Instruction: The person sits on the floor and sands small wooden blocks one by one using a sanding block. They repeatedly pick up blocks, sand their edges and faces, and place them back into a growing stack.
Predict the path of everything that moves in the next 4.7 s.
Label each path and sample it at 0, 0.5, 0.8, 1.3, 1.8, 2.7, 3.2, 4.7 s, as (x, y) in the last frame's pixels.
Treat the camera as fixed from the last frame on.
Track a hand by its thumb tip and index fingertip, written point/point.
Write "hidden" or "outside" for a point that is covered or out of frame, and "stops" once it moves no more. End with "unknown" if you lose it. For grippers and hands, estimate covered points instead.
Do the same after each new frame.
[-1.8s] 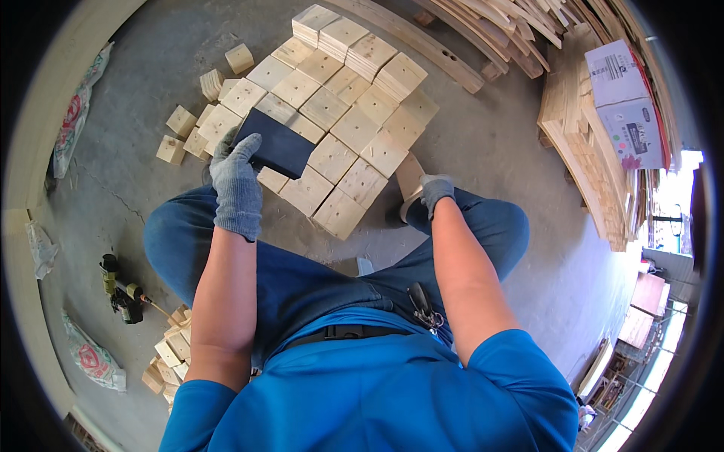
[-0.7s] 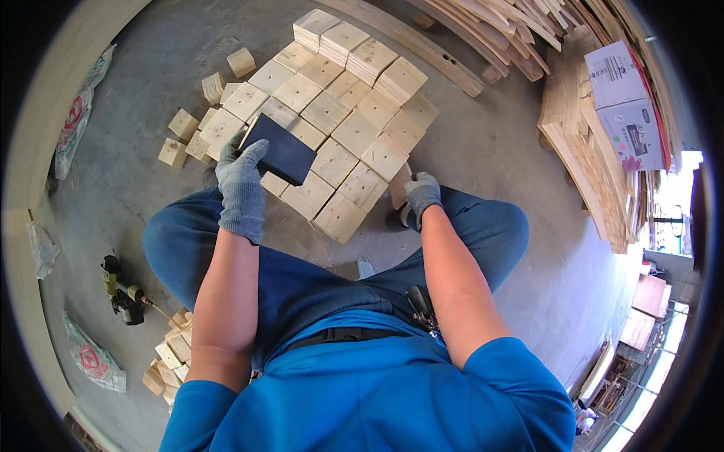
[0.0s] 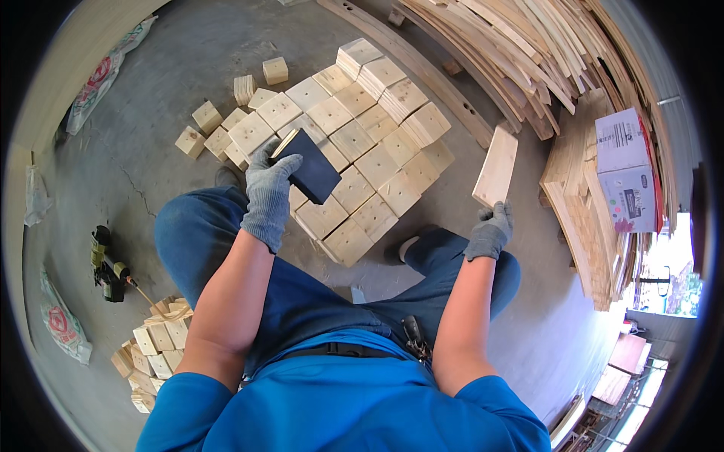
dark sanding block: (307, 166) (306, 169) (311, 170) (312, 169) (312, 164) (312, 162) (312, 163) (286, 152)
short pale wooden plank: (496, 166) (432, 102) (414, 105) stops
left hand: (298, 157)/(286, 140) (296, 161)/(283, 145) (302, 164)/(289, 147) (305, 163)/(291, 147) (304, 158)/(290, 141) (307, 155)/(292, 137) (307, 156)/(292, 137) (275, 145)/(261, 130)
right hand: (498, 201)/(502, 197) (475, 139)/(474, 132) (464, 133)/(464, 129) (464, 133)/(464, 134) (443, 164)/(442, 149) (421, 188)/(412, 171) (412, 190)/(401, 172) (352, 206)/(346, 185)

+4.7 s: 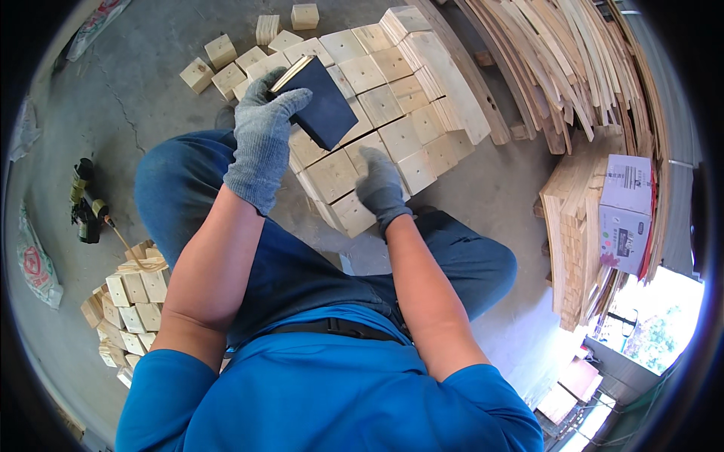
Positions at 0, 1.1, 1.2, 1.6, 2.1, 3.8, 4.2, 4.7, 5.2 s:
dark sanding block: (316, 102) (279, 80) (278, 80) (268, 80) (270, 84) (285, 90) (285, 90) (287, 93) (292, 92)
left hand: (307, 92)/(291, 72) (253, 76)/(241, 62) (251, 76)/(239, 62) (235, 80)/(229, 63) (237, 81)/(231, 64) (261, 79)/(251, 61) (258, 81)/(249, 63) (263, 82)/(253, 63) (270, 82)/(260, 62)
right hand: (365, 173)/(363, 150) (343, 127)/(348, 104) (337, 131)/(340, 109) (304, 178)/(293, 163) (295, 185)/(284, 163) (315, 180)/(308, 162) (359, 174)/(355, 152) (410, 192)/(399, 164) (407, 193)/(394, 166)

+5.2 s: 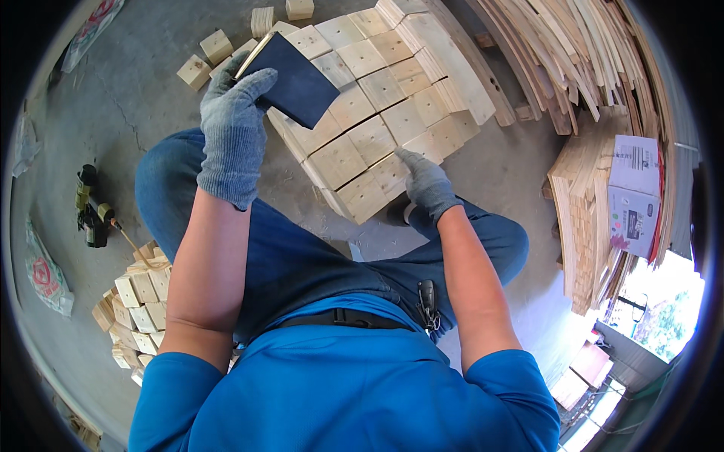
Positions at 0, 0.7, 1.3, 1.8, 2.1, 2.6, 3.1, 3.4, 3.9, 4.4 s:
dark sanding block: (288, 80) (290, 78) (289, 80) (291, 80) (292, 81) (292, 81) (292, 83) (286, 82) (308, 97) (363, 156)
left hand: (264, 72)/(253, 53) (268, 70)/(255, 53) (267, 71)/(259, 56) (270, 70)/(257, 55) (273, 72)/(262, 55) (274, 71)/(262, 55) (271, 72)/(261, 55) (267, 73)/(253, 55) (298, 87)/(285, 65) (356, 142)/(355, 119)
right hand: (413, 176)/(398, 150) (409, 178)/(403, 162) (411, 196)/(405, 179) (405, 194)/(400, 179) (369, 206)/(354, 184) (376, 199)/(372, 169) (377, 198)/(375, 177) (383, 197)/(387, 170) (381, 184)/(389, 164) (368, 186)/(382, 160)

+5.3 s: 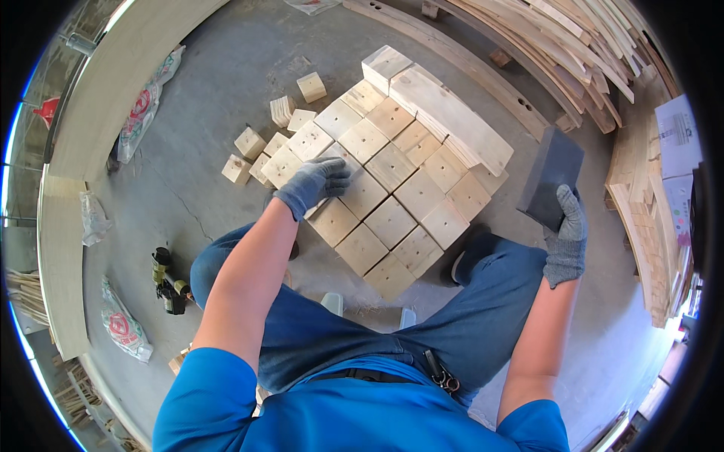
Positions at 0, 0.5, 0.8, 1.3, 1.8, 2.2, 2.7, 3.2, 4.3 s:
dark sanding block: (551, 179) (539, 176) (535, 176) (526, 178) (516, 178) (512, 176) (519, 180) (522, 187) (520, 190)
left hand: (332, 157)/(337, 158) (299, 122)/(302, 124) (254, 103)/(251, 104) (339, 109)/(344, 111) (343, 114)/(338, 108) (335, 101)/(335, 92) (283, 111)/(269, 105) (297, 149)/(291, 142) (337, 156)/(331, 116)
right hand: (559, 188)/(554, 175) (546, 185)/(546, 170) (542, 186)/(543, 170) (530, 187)/(535, 167) (518, 190)/(524, 169) (515, 187)/(520, 168) (522, 191)/(526, 173) (527, 196)/(530, 179) (524, 202)/(531, 184)

